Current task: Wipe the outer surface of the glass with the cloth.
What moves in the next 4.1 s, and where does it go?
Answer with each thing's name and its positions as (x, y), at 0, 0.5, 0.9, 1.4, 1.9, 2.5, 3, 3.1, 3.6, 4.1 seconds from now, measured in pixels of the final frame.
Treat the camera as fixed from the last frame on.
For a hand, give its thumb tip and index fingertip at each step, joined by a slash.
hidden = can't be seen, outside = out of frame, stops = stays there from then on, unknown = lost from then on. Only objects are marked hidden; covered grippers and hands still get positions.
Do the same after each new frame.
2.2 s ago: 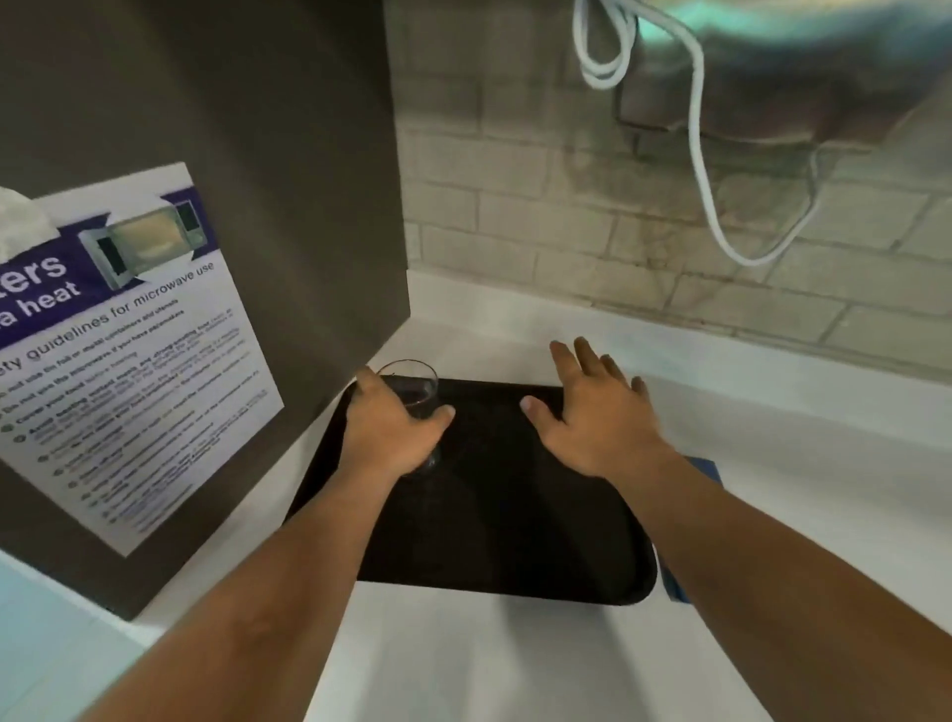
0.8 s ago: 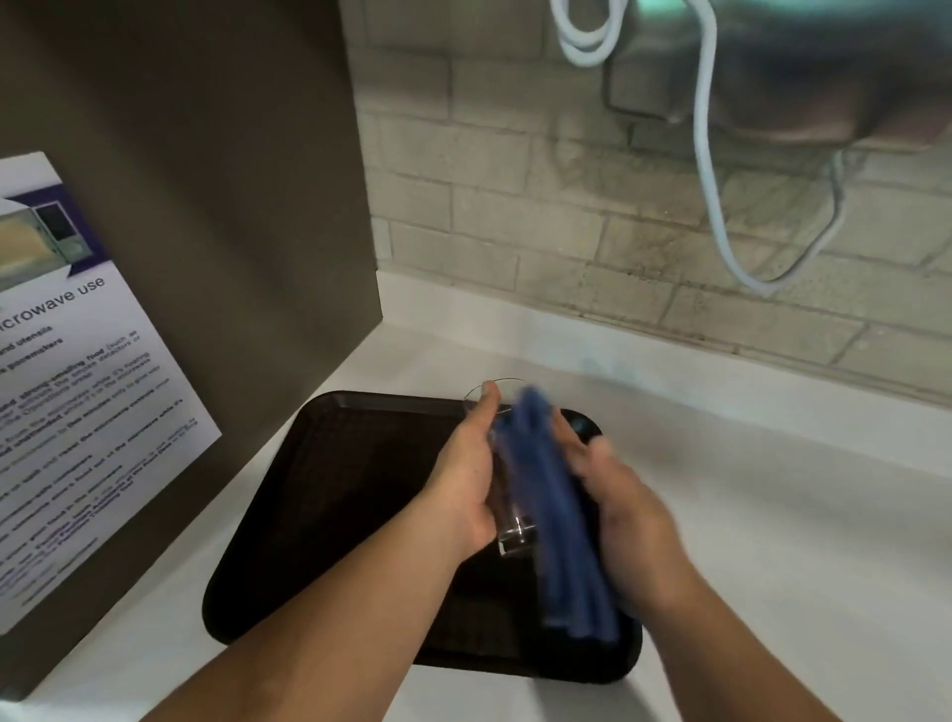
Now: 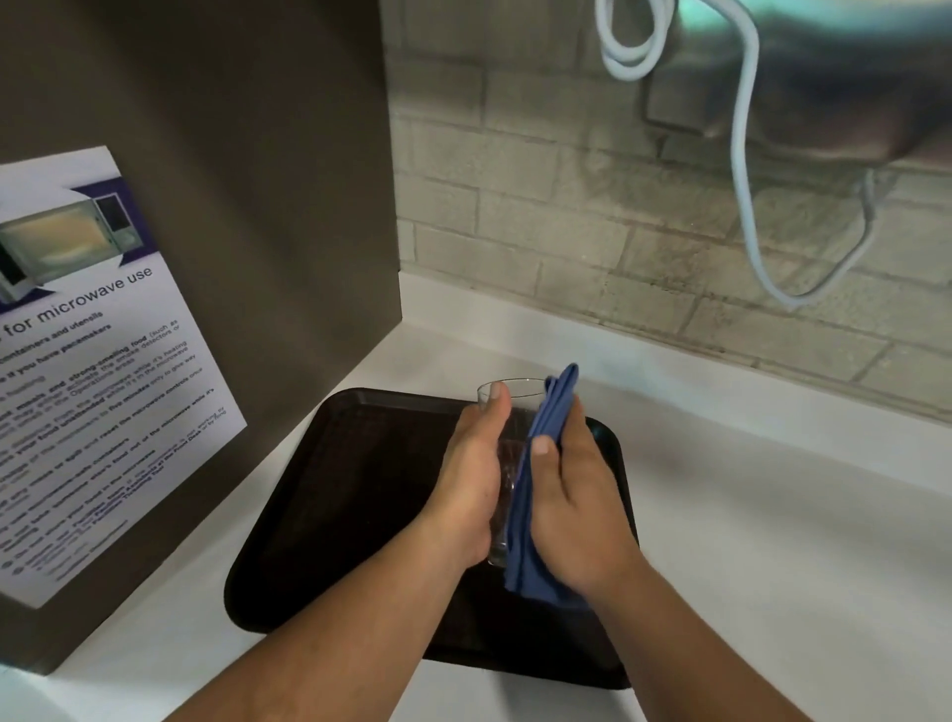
clear drinking glass: (510, 462) (499, 449) (496, 439) (494, 431) (507, 439) (494, 427) (496, 428) (504, 433) stops
blue cloth: (535, 488) (515, 470) (505, 486) (504, 486) (530, 452) (507, 456) (508, 452) (526, 433) (525, 445) (519, 446)
left hand: (504, 378)/(525, 407) (489, 367)/(519, 404) (484, 357)/(500, 388) (477, 347)/(501, 388) (501, 348)/(502, 393) (481, 349)/(521, 405) (486, 351)/(532, 404) (488, 352)/(531, 401) (478, 347)/(531, 401) (492, 344)/(527, 401)
right hand: (537, 434)/(537, 387) (518, 416)/(538, 374) (504, 444)/(527, 391) (504, 444)/(522, 388) (549, 381)/(542, 355) (504, 414)/(532, 361) (505, 415)/(537, 357) (534, 368)/(534, 347) (538, 382)/(521, 365) (550, 361)/(523, 373)

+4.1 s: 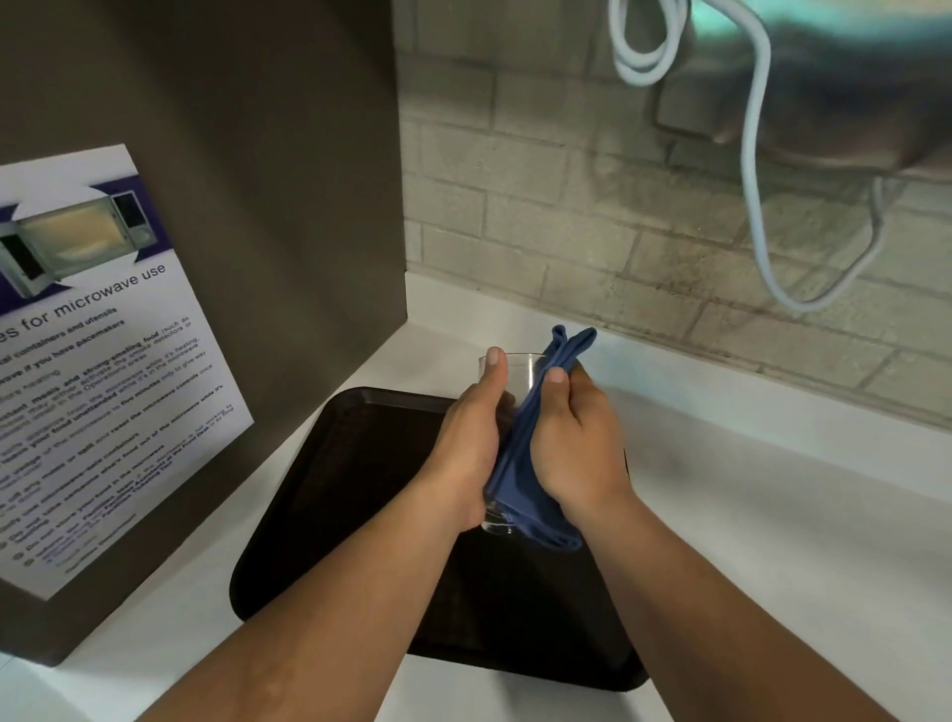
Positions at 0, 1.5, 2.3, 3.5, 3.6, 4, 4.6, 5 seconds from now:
clear drinking glass: (510, 432) (493, 398) (504, 412) (508, 404) (507, 399) (503, 398) (511, 406) (497, 400)
blue cloth: (528, 447) (509, 475) (530, 421) (546, 399) (550, 422) (546, 386) (546, 411) (522, 432)
left hand: (500, 346)/(533, 403) (456, 305)/(506, 377) (496, 334)/(522, 385) (478, 320)/(532, 375) (471, 316)/(526, 378) (473, 316)/(526, 366) (513, 319)/(517, 380) (483, 328)/(528, 375)
right hand: (558, 364)/(530, 375) (523, 427)/(499, 418) (541, 357)/(525, 339) (562, 337)/(533, 353) (557, 369)/(527, 402) (539, 333)/(527, 328) (556, 344)/(527, 361) (509, 407)/(509, 374)

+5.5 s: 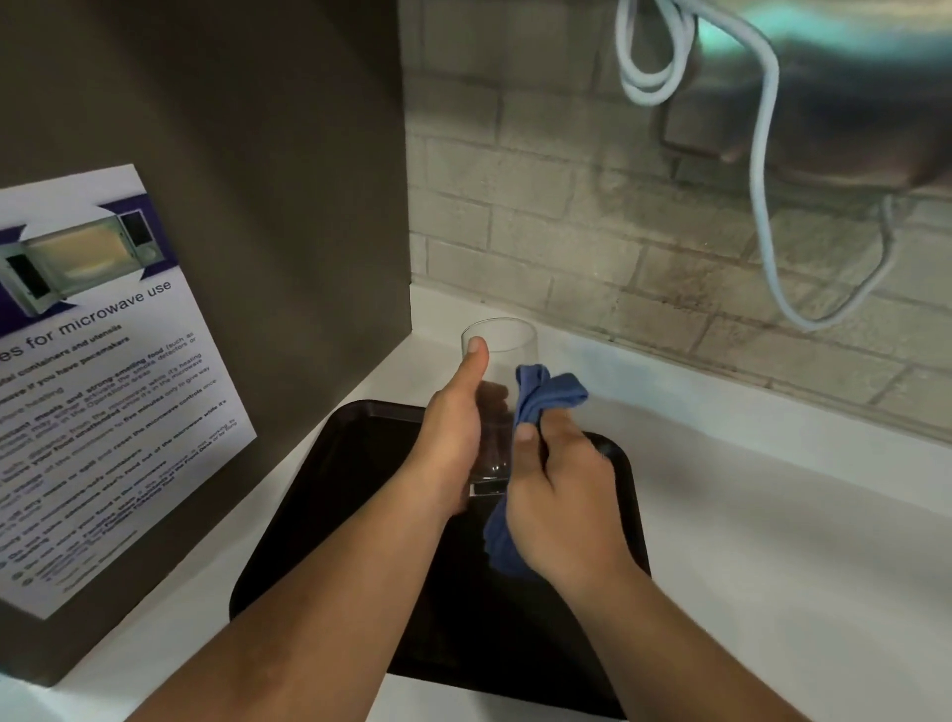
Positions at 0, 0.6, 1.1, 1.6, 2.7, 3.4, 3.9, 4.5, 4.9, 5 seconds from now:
clear drinking glass: (497, 408) (506, 415) (513, 424) (505, 413) (499, 418) (513, 414) (515, 411) (521, 423) (524, 411) (518, 408)
blue cloth: (524, 454) (538, 413) (551, 424) (523, 449) (530, 420) (557, 441) (554, 412) (553, 415) (562, 422) (561, 431)
left hand: (480, 335)/(526, 387) (497, 341)/(537, 393) (477, 352)/(523, 396) (485, 334)/(516, 383) (476, 338)/(532, 388) (487, 340)/(518, 400) (483, 340)/(519, 393) (483, 352)/(526, 394) (511, 336)/(534, 392) (501, 332)/(529, 391)
right hand: (521, 418)/(511, 429) (526, 393)/(520, 375) (555, 362)/(530, 371) (518, 399)/(511, 394) (522, 379)/(519, 378) (560, 375)/(530, 398) (569, 349)/(537, 373) (569, 356)/(544, 361) (575, 358)/(544, 385) (568, 376)/(533, 396)

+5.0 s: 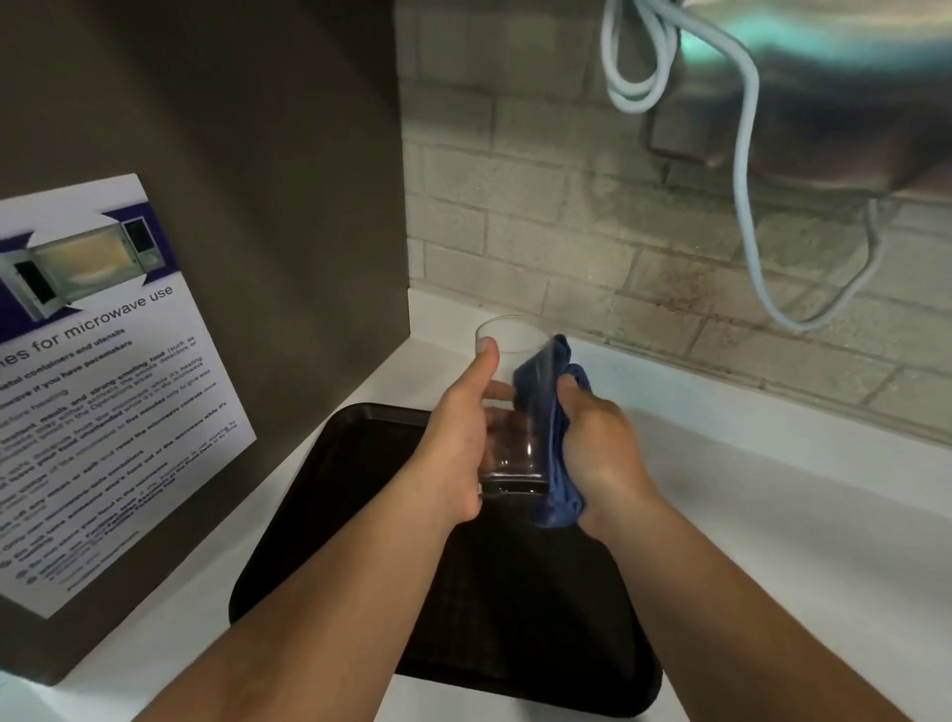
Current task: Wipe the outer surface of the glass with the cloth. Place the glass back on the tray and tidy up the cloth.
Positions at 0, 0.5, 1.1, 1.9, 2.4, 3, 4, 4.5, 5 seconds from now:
clear drinking glass: (513, 409) (503, 401) (522, 419) (504, 411) (510, 428) (497, 424) (487, 392) (431, 473) (435, 484)
blue cloth: (555, 432) (547, 426) (554, 410) (544, 373) (536, 422) (534, 400) (509, 494) (581, 466) (613, 465)
left hand: (496, 335)/(524, 393) (478, 331)/(517, 388) (497, 342)/(502, 385) (485, 336)/(543, 385) (505, 340)/(521, 392) (476, 347)/(521, 397) (510, 358)/(489, 351) (458, 479)/(425, 434) (505, 388)/(485, 344)
right hand: (562, 377)/(527, 398) (551, 373)/(519, 400) (572, 349)/(546, 367) (530, 360)/(526, 346) (547, 374)/(533, 406) (506, 404)/(504, 390) (523, 414)/(471, 423) (591, 424)/(553, 424) (608, 429)/(603, 391)

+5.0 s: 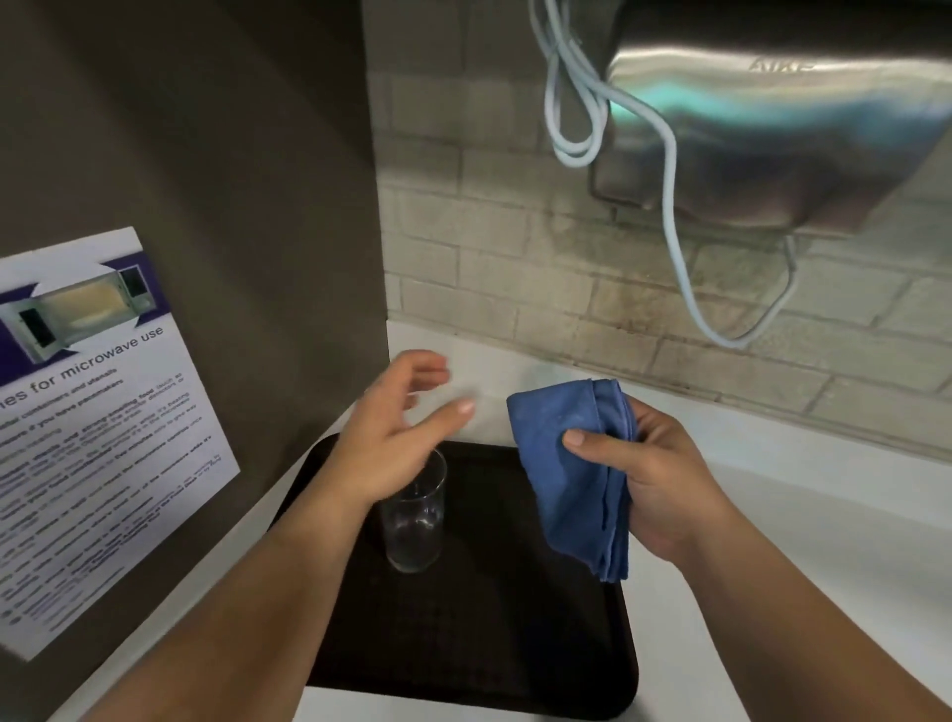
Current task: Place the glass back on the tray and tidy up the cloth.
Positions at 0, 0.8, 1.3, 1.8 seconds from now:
blue cloth: (574, 473) (726, 568) (709, 630) (678, 623)
left hand: (475, 408)/(457, 370) (687, 497)/(705, 490) (691, 689)/(665, 689) (663, 659)/(665, 556)
right hand: (568, 441)/(563, 407) (786, 520)/(773, 522) (783, 693)/(782, 697) (656, 637)/(662, 560)

